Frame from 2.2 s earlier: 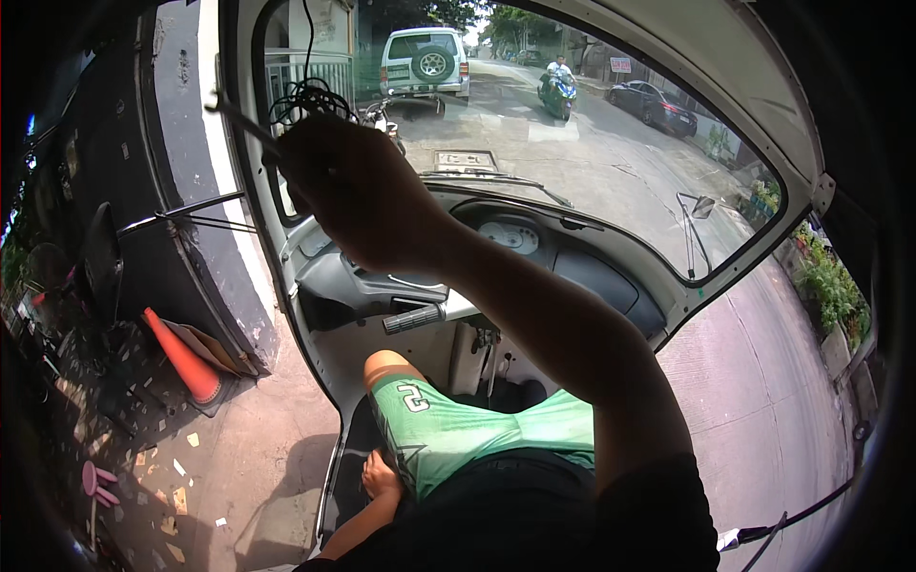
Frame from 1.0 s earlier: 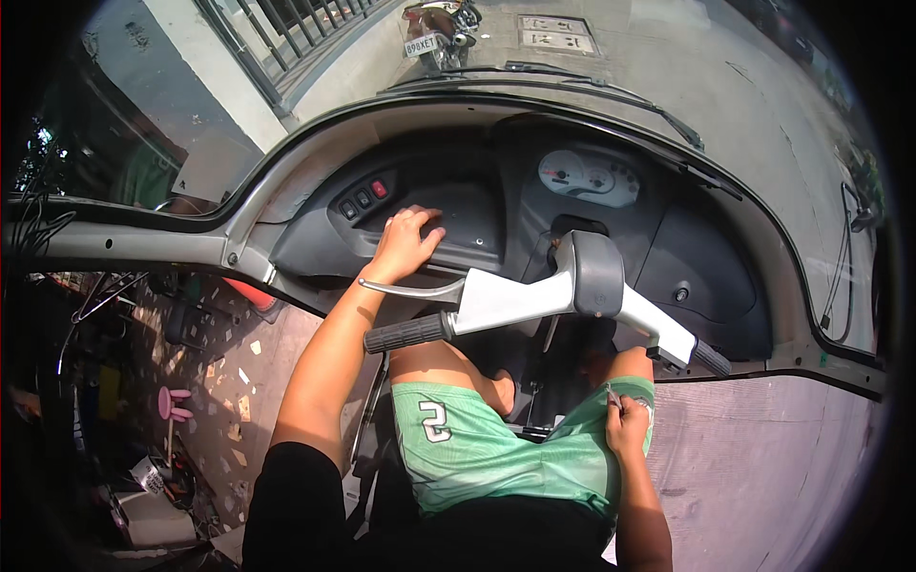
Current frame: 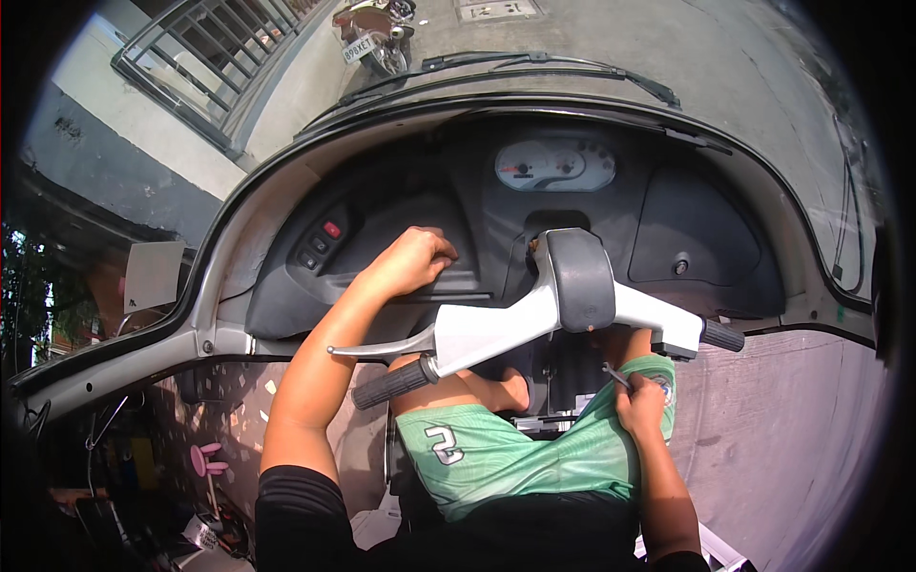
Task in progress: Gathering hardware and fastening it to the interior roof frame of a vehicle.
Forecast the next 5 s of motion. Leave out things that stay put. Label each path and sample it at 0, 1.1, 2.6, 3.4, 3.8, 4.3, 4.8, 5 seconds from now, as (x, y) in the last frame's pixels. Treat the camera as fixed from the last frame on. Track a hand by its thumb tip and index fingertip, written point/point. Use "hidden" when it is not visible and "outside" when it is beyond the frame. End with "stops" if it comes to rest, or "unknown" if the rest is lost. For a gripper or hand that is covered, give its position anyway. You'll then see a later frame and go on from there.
small silver wrench: (617, 376) (308, 558) (76, 487) (575, 433) (546, 436) (556, 429) (582, 421) (593, 410)
left hand: (447, 259)/(455, 253) (428, 416)/(425, 406) (431, 404)/(432, 395) (552, 428)/(551, 422) (540, 437)/(543, 421) (538, 429)/(535, 426) (568, 422)/(571, 413) (572, 412)/(575, 403)
right hand: (623, 381)/(631, 390) outside (106, 511)/(91, 486) (566, 446)/(569, 433) (547, 450)/(548, 433) (555, 443)/(560, 431) (572, 437)/(574, 428) (586, 422)/(589, 412)

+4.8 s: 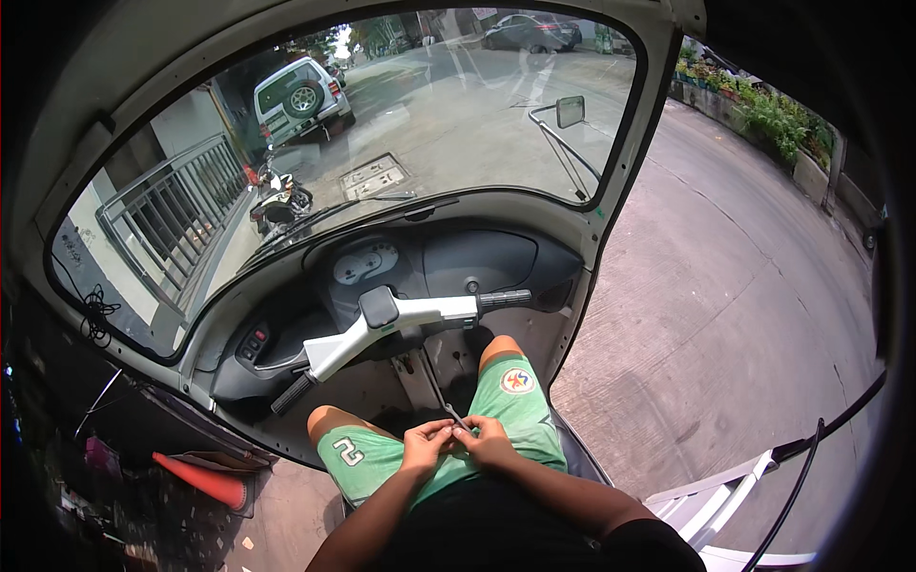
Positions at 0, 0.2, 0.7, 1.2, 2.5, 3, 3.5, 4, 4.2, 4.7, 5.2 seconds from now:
small silver wrench: (458, 418) (456, 401) (464, 406) (530, 345) (618, 257) (714, 152) (689, 21) (685, 11) (680, 3) (695, 11) (706, 10)
small metal bolt: hidden hidden hidden (515, 335) (596, 203) (667, 94) hidden hidden hidden hidden hidden
left hand: (450, 425)/(453, 421) (444, 412)/(447, 408) (461, 415)/(461, 412) (509, 329)/(506, 321) (592, 205)/(595, 205) (664, 94)/(660, 95) (690, 5)/(683, 5) (616, 13)/(611, 23) (562, 21)/(559, 32) (449, 211)/(459, 218) (379, 432)/(379, 433)
right hand: (454, 432)/(458, 429) (453, 409)/(457, 406) (467, 417)/(466, 405) (533, 348)/(528, 326) (603, 220)/(603, 202) (673, 109)/(677, 99) (677, 22)/(684, 7) outside outside outside/(684, 2) outside/(689, 3)

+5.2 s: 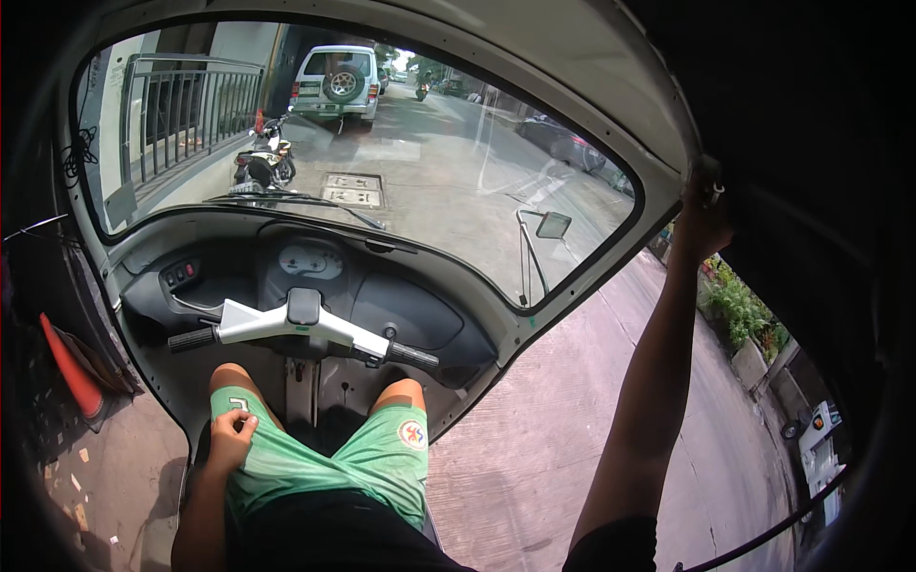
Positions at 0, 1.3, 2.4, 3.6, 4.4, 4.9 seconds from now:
small silver wrench: (716, 194) (699, 181) (704, 199) (692, 178) (705, 182) hidden
left hand: (253, 418)/(252, 419) (267, 447)/(264, 446) (263, 445)/(260, 446) (265, 444)/(262, 445) (275, 441)/(270, 441) (311, 490)/(320, 485)
right hand: (696, 167)/(704, 184) (694, 172)/(703, 178) (680, 174)/(699, 177) (692, 176)/(700, 179) (693, 174)/(702, 181) (437, 520)/(444, 516)

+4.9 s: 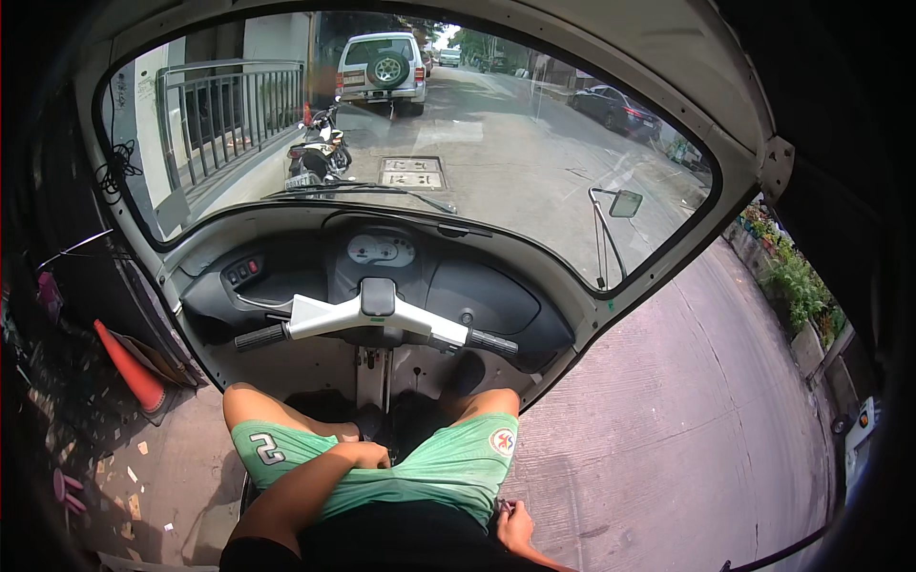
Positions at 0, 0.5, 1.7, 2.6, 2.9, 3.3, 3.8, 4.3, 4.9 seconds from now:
small silver wrench: hidden hidden hidden (760, 174) (762, 172) (756, 168) (751, 157) (756, 162) (762, 173)
left hand: (381, 480)/(390, 474) (378, 495)/(384, 490) (396, 472)/(393, 472) (398, 477)/(393, 475) (400, 474)/(395, 471) (401, 473)/(396, 470) (402, 473)/(398, 470) (402, 475)/(395, 472) (353, 482)/(346, 473)
right hand: (505, 507)/(511, 503) (488, 523)/(497, 520) (500, 515)/(505, 514) (757, 189)/(762, 181) (756, 185)/(758, 179) (750, 183)/(754, 176) (737, 162)/(730, 174) (750, 160)/(745, 160) (754, 178)/(748, 184)

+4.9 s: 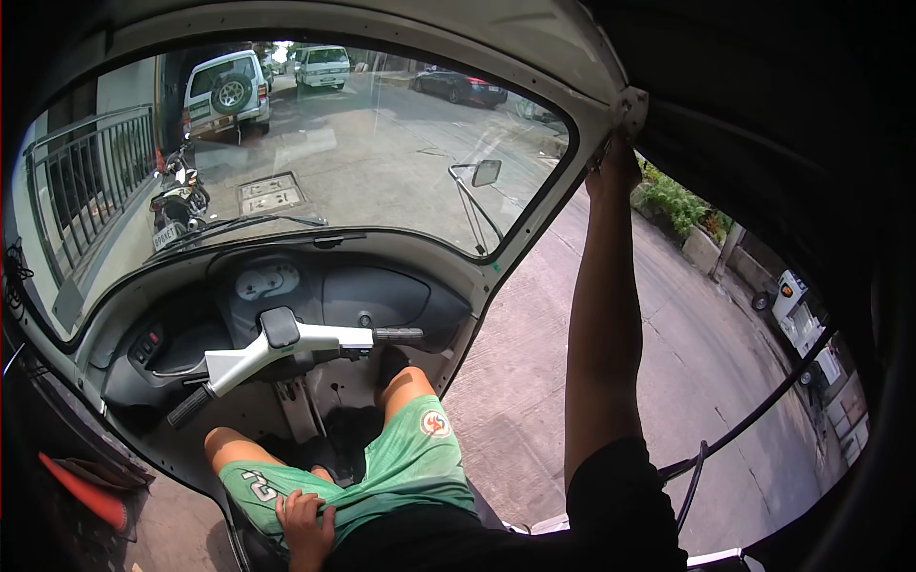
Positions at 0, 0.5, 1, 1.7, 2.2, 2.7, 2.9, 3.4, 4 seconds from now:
left hand: (332, 510)/(322, 506) (321, 519)/(313, 514) (320, 516)/(314, 512) (319, 514)/(314, 511) (319, 513)/(314, 510) (318, 511)/(313, 509) (316, 511)/(312, 510) (320, 521)/(313, 521) (328, 547)/(323, 545)
right hand: (614, 126)/(608, 132) (616, 120)/(600, 129) (615, 127)/(606, 129) (621, 127)/(599, 127) (617, 119)/(599, 121) (628, 100)/(628, 81) (611, 96)/(603, 93) (608, 139)/(605, 135) (601, 126)/(602, 131)

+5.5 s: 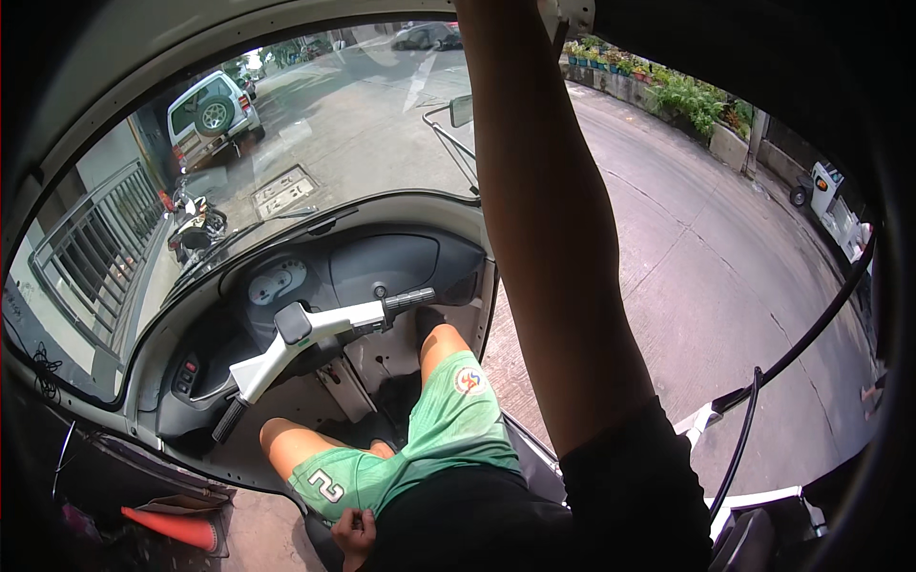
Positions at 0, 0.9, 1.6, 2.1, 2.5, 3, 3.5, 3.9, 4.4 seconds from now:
small silver wrench: (558, 40) (544, 15) (535, 11) (542, 11) (530, 15) (516, 21) (545, 38) (548, 21) (550, 17)
left hand: (366, 511)/(360, 519) (363, 514)/(362, 517) (363, 513)/(361, 515) (360, 514)/(361, 515) (358, 509)/(352, 513) (364, 486)/(358, 489) (362, 512)/(358, 516) (366, 510)/(362, 515) (371, 511)/(368, 520)
right hand: outside (547, 26)/(515, 45) (524, 12)/(501, 23) (537, 17)/(524, 44) outside (516, 50)/(503, 41) (535, 52)/(525, 53) (535, 38)/(526, 41) (541, 18)/(532, 25)

